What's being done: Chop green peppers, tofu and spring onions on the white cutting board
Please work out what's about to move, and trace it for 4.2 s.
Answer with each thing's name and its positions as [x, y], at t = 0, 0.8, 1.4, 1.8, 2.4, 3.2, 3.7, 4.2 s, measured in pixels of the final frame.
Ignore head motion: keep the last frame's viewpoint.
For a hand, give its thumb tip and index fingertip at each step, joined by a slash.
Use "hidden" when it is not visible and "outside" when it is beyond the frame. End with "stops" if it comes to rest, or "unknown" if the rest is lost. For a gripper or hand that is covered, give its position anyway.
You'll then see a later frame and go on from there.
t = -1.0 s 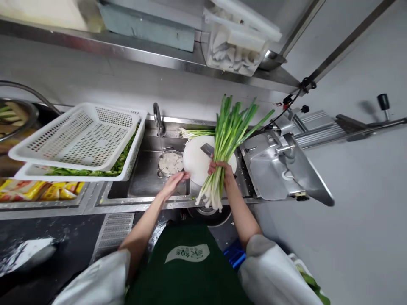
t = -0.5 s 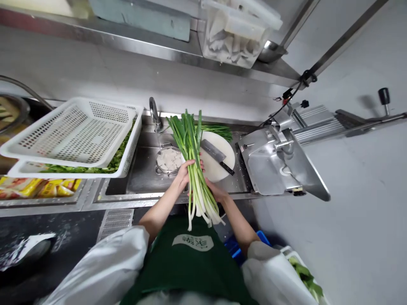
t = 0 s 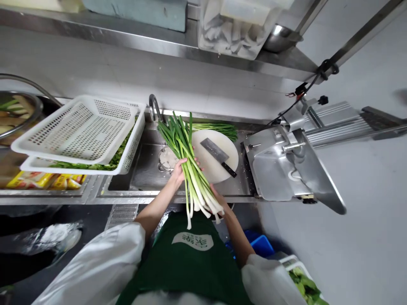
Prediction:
bunch of spring onions: [188, 165] [188, 158] [191, 145] [200, 148] [202, 156] [198, 157] stops
cleaver with black handle: [218, 154] [218, 154] [220, 153] [252, 155] [251, 160] [247, 158] [243, 147] [235, 143]
left hand: [188, 158]/[198, 155] [193, 157]/[199, 149] [184, 165]/[184, 160] [194, 158]/[193, 150] [207, 160]/[207, 148] [208, 160]/[209, 148] [208, 162]/[207, 152] [208, 161]/[207, 152]
right hand: [209, 185]/[202, 193] [212, 190]/[212, 197] [231, 170]/[230, 164] [248, 172]/[248, 173] [247, 175]/[246, 177] [247, 174]/[248, 177] [244, 165]/[244, 168] [239, 158]/[239, 160]

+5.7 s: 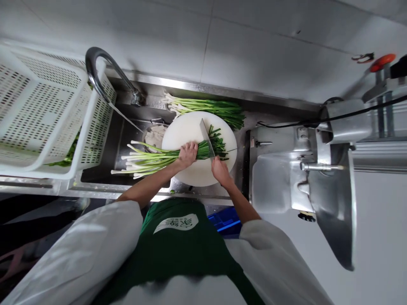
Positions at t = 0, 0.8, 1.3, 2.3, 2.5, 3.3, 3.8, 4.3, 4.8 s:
bunch of spring onions: [175, 156] [173, 158] [173, 158] [168, 161] [167, 162] [166, 155] [156, 168] [145, 163] [169, 155]
cleaver with black handle: [208, 141] [208, 151] [204, 137] [200, 151] [193, 139] [223, 146] [204, 160] [197, 161] [208, 158]
left hand: [195, 160]/[197, 147] [195, 160]/[191, 144] [194, 161]/[188, 141] [189, 160]/[184, 148] [189, 160]/[184, 149] [176, 154]/[173, 143] [167, 170]/[160, 153] [159, 163]/[157, 149] [188, 160]/[173, 141]
right hand: [215, 162]/[215, 162] [218, 173]/[219, 172] [211, 156]/[213, 156] [209, 170]/[210, 170] [204, 160]/[206, 160] [229, 166]/[229, 168] [215, 180]/[216, 183] [210, 178]/[211, 179] [215, 177]/[216, 178]

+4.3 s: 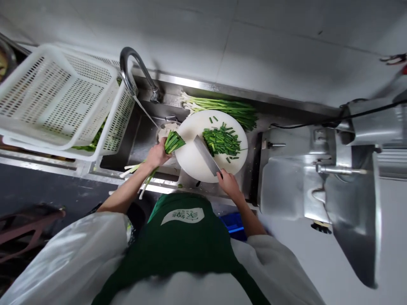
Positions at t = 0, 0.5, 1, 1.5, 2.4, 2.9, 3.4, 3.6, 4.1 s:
bunch of spring onions: [158, 155] [180, 150] [177, 154] [177, 155] hidden hidden [148, 158] [147, 155] [147, 155]
cleaver with black handle: [207, 157] [218, 155] [204, 146] [198, 137] [200, 138] [204, 139] [200, 138] [206, 139] [248, 177]
left hand: [171, 154]/[170, 141] [198, 155]/[186, 135] [196, 152]/[189, 147] [193, 153]/[190, 146] unknown
right hand: [219, 174]/[220, 176] [224, 173]/[225, 175] [218, 170]/[219, 171] [212, 159]/[213, 156] [210, 152]/[213, 153] [212, 153]/[215, 155] [207, 154]/[211, 155] [213, 160]/[217, 161] [239, 195]/[239, 197]

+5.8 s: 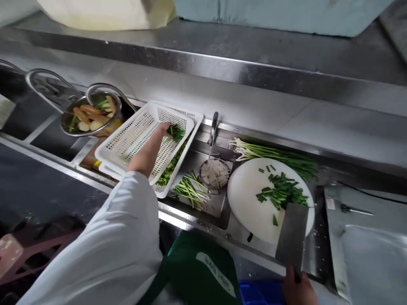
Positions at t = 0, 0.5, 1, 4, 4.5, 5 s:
cleaver with black handle: [292, 238] [319, 216] [329, 230] [308, 252] [297, 241] [303, 232]
chopped spring onion pieces: [178, 139] [172, 132] stops
right hand: [288, 266]/[288, 277] [317, 242]/[306, 254] [322, 247]/[320, 255] [292, 267]/[293, 284] [290, 255]/[287, 268] [297, 247]/[295, 258]

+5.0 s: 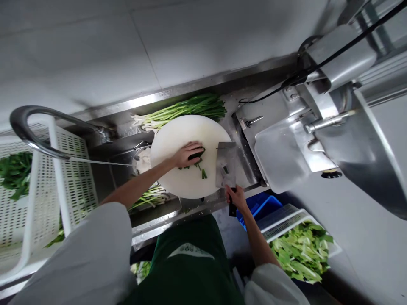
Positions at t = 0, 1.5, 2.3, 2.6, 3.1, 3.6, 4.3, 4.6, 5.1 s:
cleaver with black handle: [226, 168] [130, 207] [213, 178] [213, 180] [213, 177] [213, 178] [214, 179] [214, 178] [219, 189]
bunch of spring onions: [181, 110] [181, 110] [182, 110] [183, 111] [184, 111] [184, 111] [186, 110] [185, 105] [191, 139]
left hand: [200, 158]/[204, 149] outside [166, 120]/[162, 105] [165, 125]/[167, 108] [167, 121]/[169, 110] [168, 121]/[168, 111] [170, 121]/[171, 112] [166, 116]/[167, 105] [170, 155]/[172, 142]
right hand: [225, 184]/[229, 191] [142, 240]/[152, 238] [221, 200]/[219, 201] [223, 201]/[218, 199] [220, 198]/[217, 195] [224, 198]/[221, 195] [224, 200]/[220, 198] [224, 199]/[219, 199] [232, 209]/[228, 209]

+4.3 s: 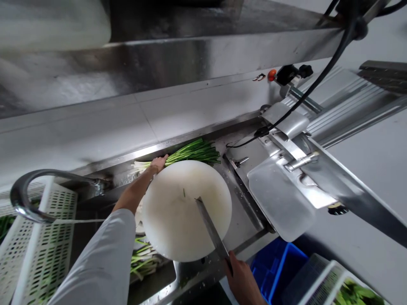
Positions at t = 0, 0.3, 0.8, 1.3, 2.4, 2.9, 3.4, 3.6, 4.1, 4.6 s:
cleaver with black handle: [212, 230] [212, 229] [220, 244] [216, 244] [249, 244] [251, 269] [257, 266] [255, 250] [249, 209] [224, 191]
bunch of spring onions: [181, 155] [180, 151] [186, 183] [186, 183] [185, 188] [184, 193] [184, 193] [188, 191] [179, 211] [169, 218]
left hand: [166, 167]/[168, 159] [162, 163]/[164, 154] [163, 203]/[167, 188] [166, 163]/[165, 159] [182, 205]/[177, 185] unknown
right hand: [227, 260]/[222, 257] [227, 258]/[222, 259] [240, 275]/[235, 274] [235, 275]/[232, 278] [259, 288]/[259, 292] outside outside [267, 294]/[264, 301] [255, 237]/[255, 238] [235, 215]/[236, 211]

